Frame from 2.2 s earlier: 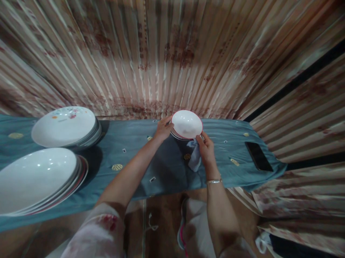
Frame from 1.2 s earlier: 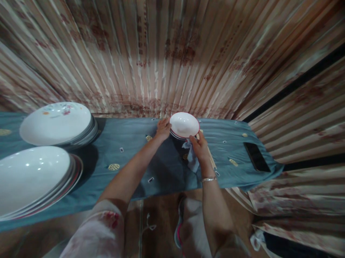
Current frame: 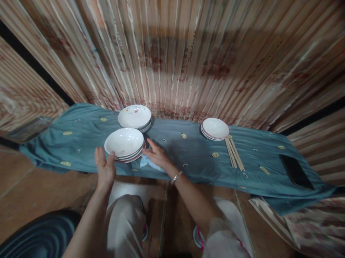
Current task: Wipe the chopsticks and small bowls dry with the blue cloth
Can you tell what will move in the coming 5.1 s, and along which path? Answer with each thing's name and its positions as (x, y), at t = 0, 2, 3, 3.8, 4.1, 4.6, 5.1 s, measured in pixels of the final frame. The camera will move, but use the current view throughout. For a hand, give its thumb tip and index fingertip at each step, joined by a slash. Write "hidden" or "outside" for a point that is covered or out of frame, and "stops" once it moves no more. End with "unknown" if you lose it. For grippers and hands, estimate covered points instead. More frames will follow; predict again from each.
blue cloth: (149, 163) (204, 170) (182, 157) (187, 157) (184, 163) (191, 164) (179, 146)
white bowl with red flower pattern: (124, 142) hidden (181, 143) (181, 143) (181, 143) (181, 143) (181, 146)
right hand: (140, 150)/(145, 138) (206, 155)/(206, 150) (185, 161)/(186, 155) (201, 156)/(198, 153) (197, 161)/(194, 154) (202, 153)/(200, 155) (181, 149)/(176, 146)

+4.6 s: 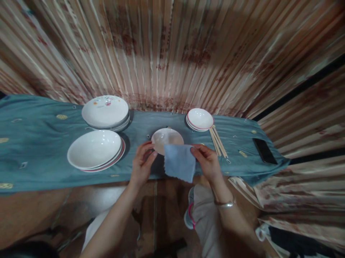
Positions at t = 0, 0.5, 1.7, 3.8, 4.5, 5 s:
blue cloth: (180, 162) (165, 142) (159, 138) (156, 147) (164, 137) (174, 141)
white bowl with red flower pattern: (167, 140) (167, 142) (173, 146) stops
right hand: (190, 148)/(188, 150) (168, 145)/(162, 142) (164, 149)/(157, 140) (161, 156)/(152, 151) (171, 139)/(166, 132) (181, 140)/(179, 137)

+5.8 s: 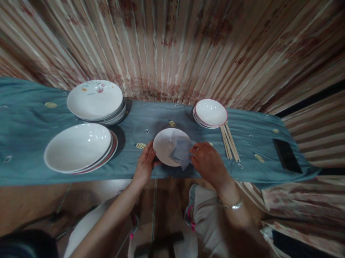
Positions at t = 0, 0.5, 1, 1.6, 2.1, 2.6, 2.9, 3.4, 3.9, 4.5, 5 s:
blue cloth: (182, 152) (172, 161) (168, 150) (163, 138) (170, 135) (173, 139) (170, 143) (165, 152) (155, 141) (166, 131) (172, 134)
right hand: (193, 154)/(190, 157) (181, 164)/(180, 166) unknown

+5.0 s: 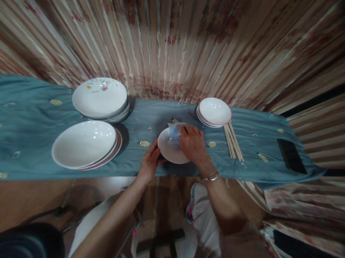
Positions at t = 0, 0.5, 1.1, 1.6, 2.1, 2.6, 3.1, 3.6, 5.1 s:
blue cloth: (175, 133) (186, 142) (182, 158) (168, 155) (161, 144) (173, 146) (172, 156) (198, 133) (173, 133)
left hand: (162, 147)/(161, 138) (163, 148)/(163, 138) (162, 148)/(162, 139) (158, 147)/(161, 139) (155, 145)/(161, 138) (160, 146)/(162, 139) (158, 147)/(153, 135) (184, 165)/(188, 160) (169, 143)/(165, 146)
right hand: (181, 136)/(178, 127) (193, 143)/(192, 143) (182, 161)/(184, 164) (166, 158)/(168, 159) (164, 146)/(162, 144) (174, 150)/(174, 152) (173, 163)/(170, 160) (202, 132)/(202, 133) (166, 149)/(162, 133)

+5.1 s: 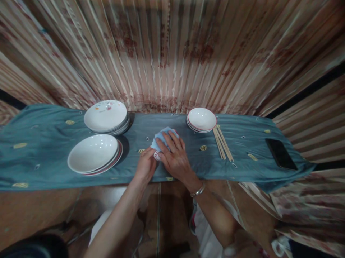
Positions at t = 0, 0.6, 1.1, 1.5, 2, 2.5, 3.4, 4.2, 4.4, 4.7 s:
blue cloth: (163, 139) (169, 133) (160, 136) (169, 133) (171, 133) (173, 134) (163, 135) (166, 135) (167, 137) (168, 141)
white bowl with red flower pattern: (163, 149) (163, 147) (159, 151) (160, 148) (158, 146) (159, 146) (155, 148) (154, 149) stops
left hand: (160, 147)/(157, 151) (155, 148)/(154, 150) (152, 148)/(153, 150) (149, 147)/(152, 150) (146, 146)/(150, 147) (148, 145)/(153, 143) (143, 144)/(146, 147) (142, 147)/(144, 148) (140, 145)/(143, 145) (139, 146)/(143, 140)
right hand: (158, 153)/(154, 140) (174, 140)/(170, 129) (165, 144)/(159, 134) (172, 135)/(168, 130) (173, 136)/(169, 133) (173, 136)/(169, 132) (169, 140)/(162, 131) (170, 139)/(164, 132) (172, 138)/(165, 132) (171, 140)/(166, 134)

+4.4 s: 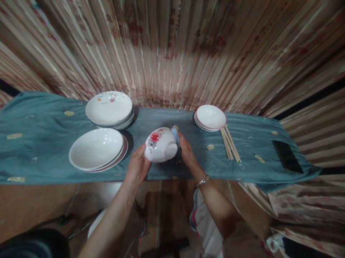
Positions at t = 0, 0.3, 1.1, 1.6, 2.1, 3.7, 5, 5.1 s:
blue cloth: (175, 134) (176, 138) (169, 147) (166, 143) (167, 139) hidden (174, 137) (173, 137)
left hand: (148, 142)/(150, 141) (145, 142)/(149, 136) (145, 139)/(151, 132) (149, 137)/(154, 133) (155, 138)/(157, 137) (150, 136)/(155, 134) stops
right hand: (181, 135)/(172, 129) (180, 137)/(173, 130) (156, 164)/(169, 144) (156, 158)/(162, 140) (162, 149)/(166, 132) unknown

